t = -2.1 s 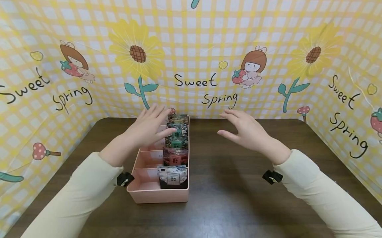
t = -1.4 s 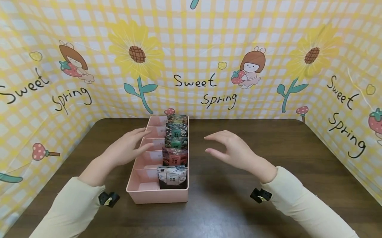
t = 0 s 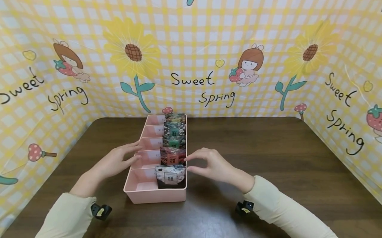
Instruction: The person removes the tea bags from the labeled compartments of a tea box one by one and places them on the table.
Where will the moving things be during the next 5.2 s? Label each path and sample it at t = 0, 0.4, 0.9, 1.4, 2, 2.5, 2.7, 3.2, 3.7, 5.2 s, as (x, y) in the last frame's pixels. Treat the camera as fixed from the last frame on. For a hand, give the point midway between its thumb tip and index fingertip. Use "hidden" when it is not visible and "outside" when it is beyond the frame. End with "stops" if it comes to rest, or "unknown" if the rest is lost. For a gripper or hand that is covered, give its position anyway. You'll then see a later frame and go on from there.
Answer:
white and black tea bag: (171, 178) (171, 178) (171, 178) (171, 178) (171, 178) (170, 178) (171, 177) (171, 169) (171, 163) (194, 142)
right hand: (180, 164) (177, 168) (176, 167) (175, 169) (174, 168) (174, 168) (175, 166) (178, 158) (179, 152) (201, 131)

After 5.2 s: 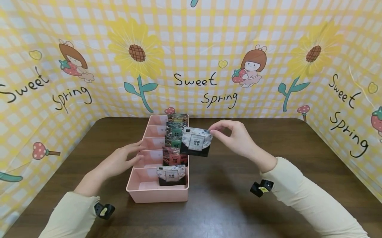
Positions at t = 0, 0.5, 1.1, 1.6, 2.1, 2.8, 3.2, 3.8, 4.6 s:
white and black tea bag: (196, 142) (203, 136) (205, 131) (205, 130) (205, 131) (206, 133) (205, 133) (202, 134) (201, 137)
right hand: (203, 131) (208, 125) (210, 122) (209, 122) (207, 122) (208, 124) (207, 125) (204, 126) (203, 126)

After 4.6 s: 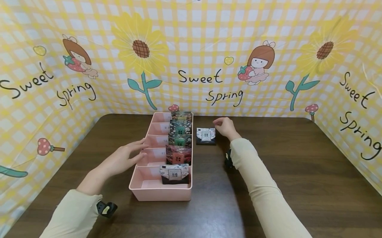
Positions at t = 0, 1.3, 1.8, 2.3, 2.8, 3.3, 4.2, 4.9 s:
right hand: (207, 125) (198, 125) (192, 134) (185, 151) (181, 161) (179, 165) (180, 161) (182, 154)

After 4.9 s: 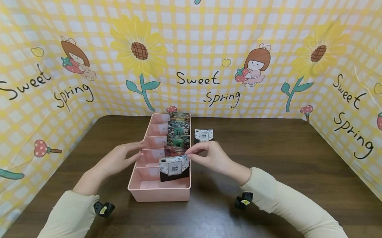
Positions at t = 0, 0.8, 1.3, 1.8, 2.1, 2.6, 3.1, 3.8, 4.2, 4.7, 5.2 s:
white and black tea bag: (174, 168) (178, 157) (182, 156) (189, 153) (194, 151) (202, 147) (211, 143) (219, 138) (224, 135) (227, 135) (228, 135)
right hand: (180, 155) (187, 146) (192, 144) (198, 142) (203, 140) (211, 137) (218, 134) (226, 130) (230, 128) stops

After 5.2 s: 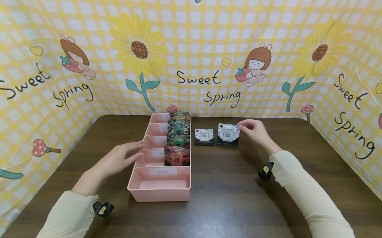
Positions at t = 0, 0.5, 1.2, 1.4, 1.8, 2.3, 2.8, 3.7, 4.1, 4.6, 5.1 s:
right hand: (231, 126) (229, 124) (227, 125) (226, 125) (227, 126) (226, 127) (228, 126) (221, 122) (214, 124) (203, 130) (192, 141)

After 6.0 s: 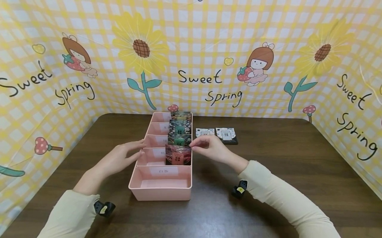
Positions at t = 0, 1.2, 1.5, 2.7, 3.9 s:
red and black tea bag: (178, 156) (178, 156) (178, 153) (180, 144) (193, 141)
right hand: (185, 147) (184, 146) (184, 144) (188, 135) (202, 131)

